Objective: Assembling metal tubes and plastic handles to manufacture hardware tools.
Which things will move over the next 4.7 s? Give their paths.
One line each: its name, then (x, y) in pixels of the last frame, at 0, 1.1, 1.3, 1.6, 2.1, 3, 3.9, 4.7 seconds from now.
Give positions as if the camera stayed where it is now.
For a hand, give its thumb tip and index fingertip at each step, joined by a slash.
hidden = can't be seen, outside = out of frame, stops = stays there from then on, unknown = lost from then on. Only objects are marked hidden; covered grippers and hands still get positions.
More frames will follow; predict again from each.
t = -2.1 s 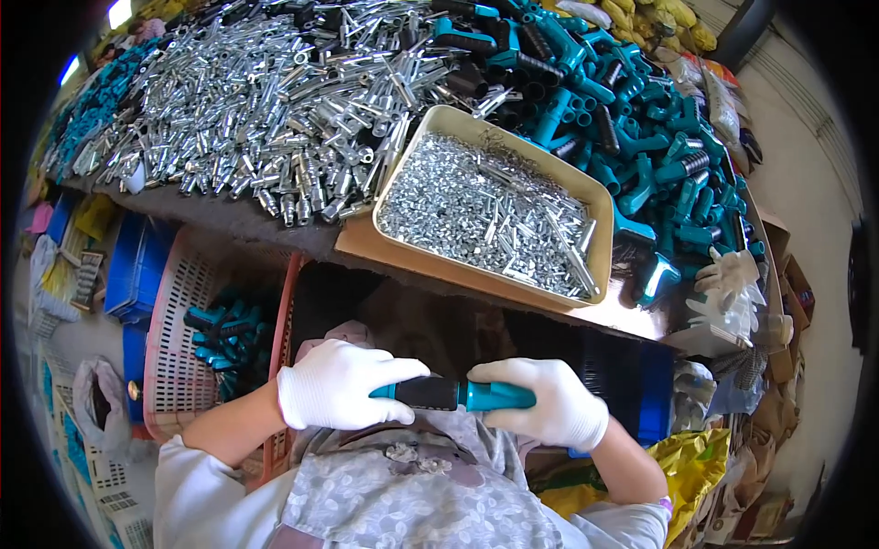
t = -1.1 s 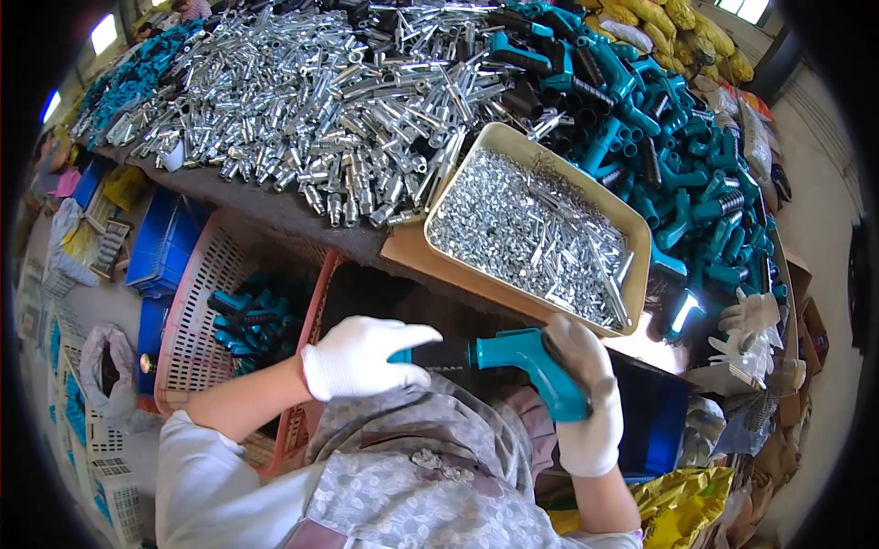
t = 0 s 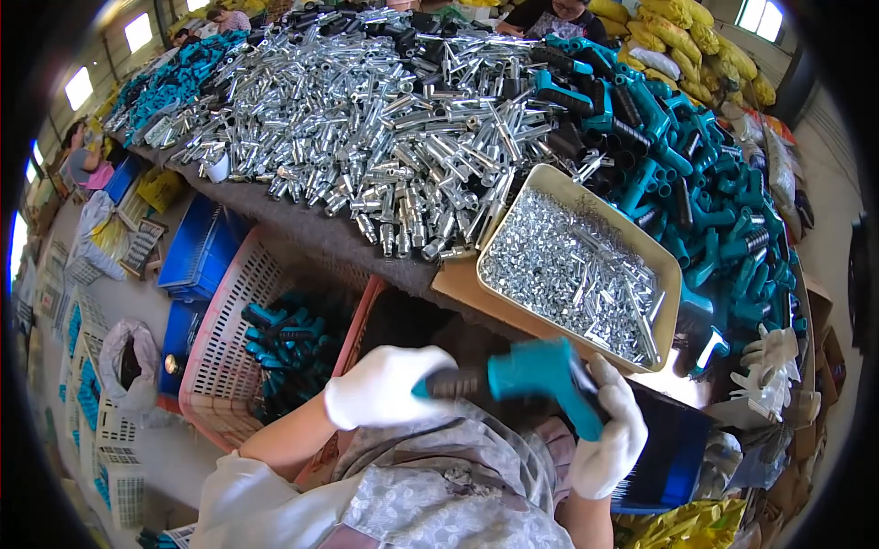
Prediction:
teal pistol-grip tool with black sleeve and metal barrel: (492, 379) (511, 402) (502, 413) (496, 416) (522, 421) (532, 430) (536, 436) (536, 439)
short silver metal nozzle: hidden hidden hidden hidden (435, 354) (442, 379) (450, 394) (452, 393)
left hand: (443, 420)/(451, 388) (449, 271)/(454, 252) (451, 261)/(454, 250) (452, 278)/(452, 264) (446, 354)/(447, 349) (456, 378)/(457, 378) (458, 407)/(467, 395) (468, 424)/(481, 388)
right hand: (612, 421)/(588, 393) (501, 399)/(486, 375) (499, 397)/(476, 371) (474, 404)/(474, 364) (473, 408)/(484, 367) (479, 417)/(490, 391) (486, 429)/(492, 402) (490, 435)/(495, 410)

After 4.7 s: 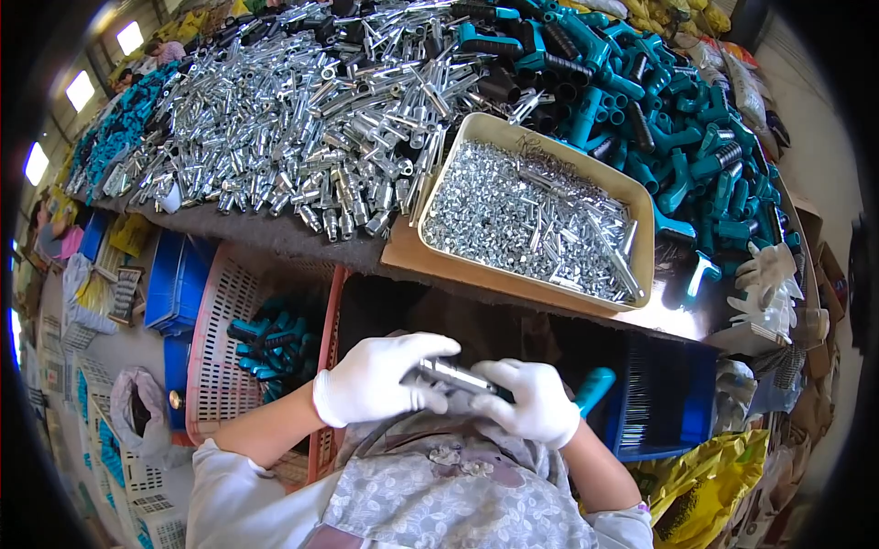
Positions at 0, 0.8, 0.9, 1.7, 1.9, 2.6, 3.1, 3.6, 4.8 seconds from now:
teal pistol-grip tool with black sleeve and metal barrel: (525, 401) (533, 403) (532, 405) (453, 386) (443, 384) (473, 380) (464, 363) hidden hidden
short silver metal nozzle: (420, 366) (436, 370) (437, 373) hidden hidden hidden hidden hidden hidden
left hand: (443, 396)/(450, 355) (450, 405)/(458, 360) (449, 406)/(458, 367) (427, 407)/(449, 369) (439, 404)/(447, 371) (474, 386)/(470, 362) (473, 384)/(464, 370) (478, 380)/(473, 365) (327, 346)/(337, 325)
right hand: (474, 403)/(476, 375) (472, 409)/(472, 383) (472, 411)/(470, 386) (468, 334)/(466, 337) (447, 363)/(453, 359) (466, 341)/(468, 336) (466, 342)/(468, 345) (472, 334)/(470, 330) (496, 365)/(488, 367)

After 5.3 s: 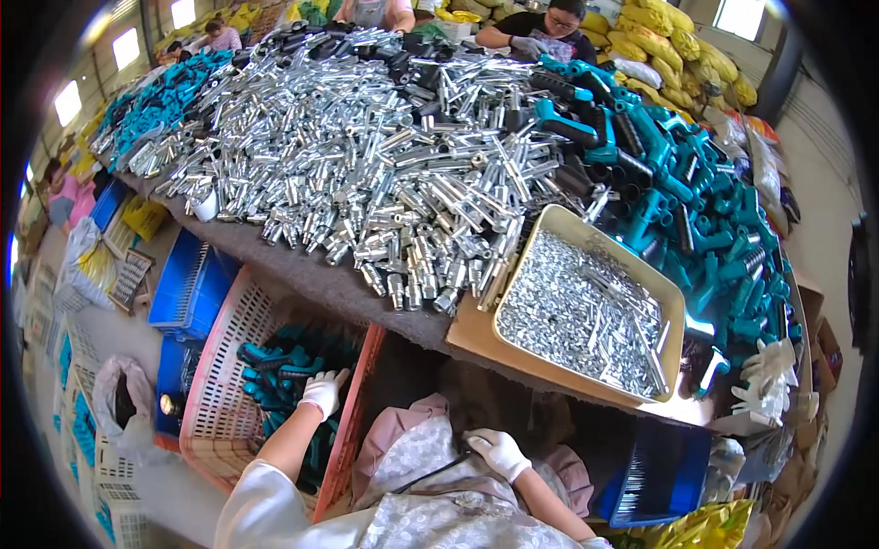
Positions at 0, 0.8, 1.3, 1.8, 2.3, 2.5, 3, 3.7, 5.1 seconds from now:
slotted silver metal tube: hidden hidden hidden (389, 139) (496, 419) (504, 443) (485, 430) (504, 407) (505, 462)
long silver piston rod: hidden hidden hidden (552, 232) (554, 434) hidden hidden hidden hidden
left hand: (334, 392)/(346, 369) (400, 177)/(400, 172) (398, 159)/(406, 153) (391, 154)/(383, 135) (475, 421)/(475, 408) (503, 448)/(506, 434) (501, 444)/(495, 420) (466, 387)/(474, 360) (496, 475)/(503, 456)
right hand: (469, 440)/(465, 437) (548, 260)/(541, 255) (476, 224)/(479, 223) (594, 264)/(590, 268) (567, 442)/(575, 443) (518, 468)/(544, 460) (655, 284)/(665, 271) (611, 438)/(607, 419) (626, 464)/(623, 463)

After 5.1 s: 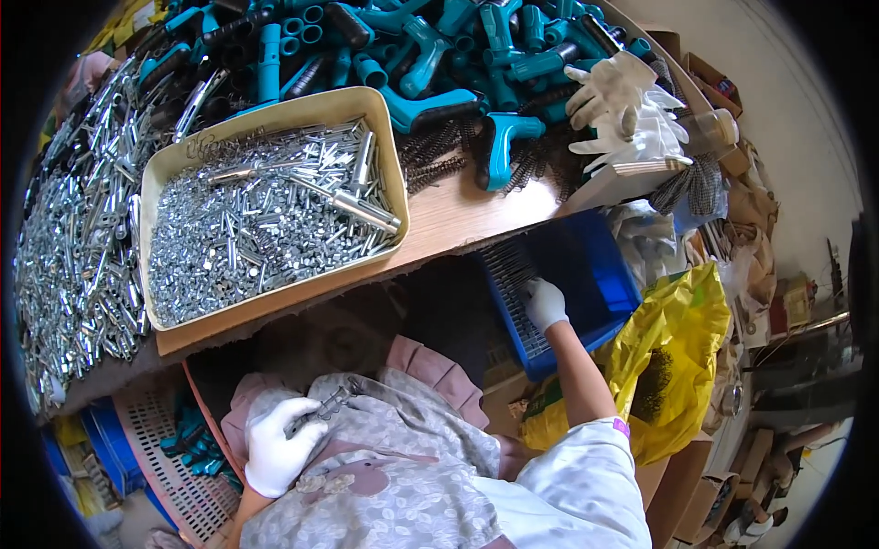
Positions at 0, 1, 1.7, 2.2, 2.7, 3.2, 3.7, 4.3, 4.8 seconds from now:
slotted silver metal tube: (320, 410) (316, 398) (248, 408) (234, 415) (257, 430) (281, 445) (285, 446) (286, 449) (285, 433)
short dark coil spring: hidden hidden (261, 356) (246, 369) (279, 393) (311, 415) (316, 422) hidden hidden
thin metal pin with cylindrical head: hidden hidden (312, 406) (306, 420) (343, 370) (334, 398) (333, 409) (322, 419) (305, 407)
left hand: (321, 429)/(312, 406) (321, 422)/(308, 394) (267, 432)/(239, 401) (249, 440)/(232, 403) (272, 449)/(248, 420) (292, 460)/(272, 434) (295, 461)/(279, 434) (295, 459)/(282, 436) (288, 445)/(273, 424)
right hand: (525, 293)/(521, 292) (507, 233)/(515, 222) (313, 420)/(302, 397) (308, 428)/(307, 419) (350, 378)/(348, 368) (335, 407)/(332, 395) (331, 425)/(328, 408) (320, 435)/(314, 406) (327, 431)/(319, 400)

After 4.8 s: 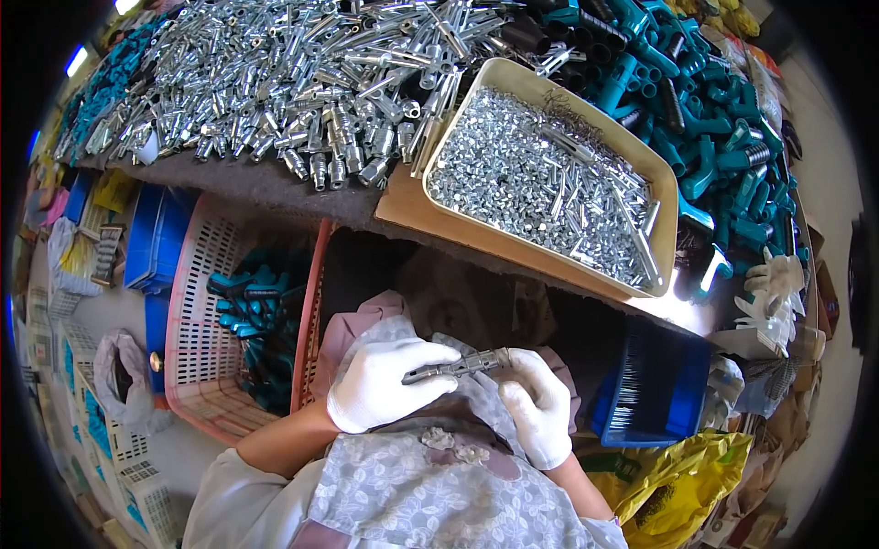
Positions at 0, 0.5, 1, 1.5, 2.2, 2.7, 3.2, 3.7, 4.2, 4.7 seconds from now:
slotted silver metal tube: (450, 368) (453, 365) (448, 358) (450, 354) (448, 355) (457, 361) (450, 364) (423, 383) (463, 378) (503, 373)
teal plastic tube housing: hidden hidden hidden hidden (707, 174) (686, 192) (539, 365) (479, 386) (458, 403) (498, 374)
left hand: (452, 381)/(452, 354) (446, 377)/(451, 357) (440, 375)/(441, 350) (447, 370)/(447, 346) (445, 370)/(447, 344) (450, 379)/(454, 350) (446, 381)/(452, 352) (446, 409)/(455, 363) (465, 434)/(485, 383) (482, 399)/(496, 355)
right hand: (499, 389)/(500, 359) (504, 389)/(495, 360) (715, 237)/(711, 232) (660, 153)/(673, 158) (730, 165)/(734, 172) (672, 192)/(679, 189) (557, 387)/(552, 345) (493, 400)/(490, 364) (478, 414)/(473, 368) (567, 240)/(569, 238)

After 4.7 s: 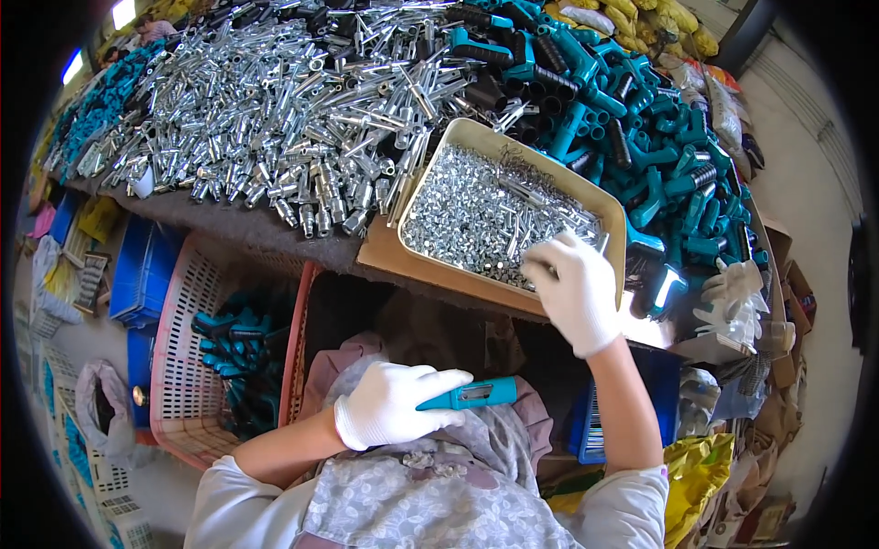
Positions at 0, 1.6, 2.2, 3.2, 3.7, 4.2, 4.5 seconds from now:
slotted silver metal tube: (474, 394) hidden (438, 374) (444, 365) (447, 360) (421, 329) (420, 329)
teal plastic tube housing: (470, 395) (447, 398) (438, 374) (434, 388) (443, 355) (425, 327) (423, 331)
left hand: (457, 419)/(467, 378) (439, 420)/(452, 384) (424, 401)/(424, 360) (429, 411)/(443, 343) (425, 387)/(428, 346) (409, 368)/(406, 328) (409, 358)/(413, 327)
right hand: (523, 276)/(525, 274) (442, 414)/(461, 391) (497, 235)/(501, 231) (453, 409)/(445, 375) (484, 241)/(489, 233) (496, 302)/(495, 295) (431, 352)/(440, 348)

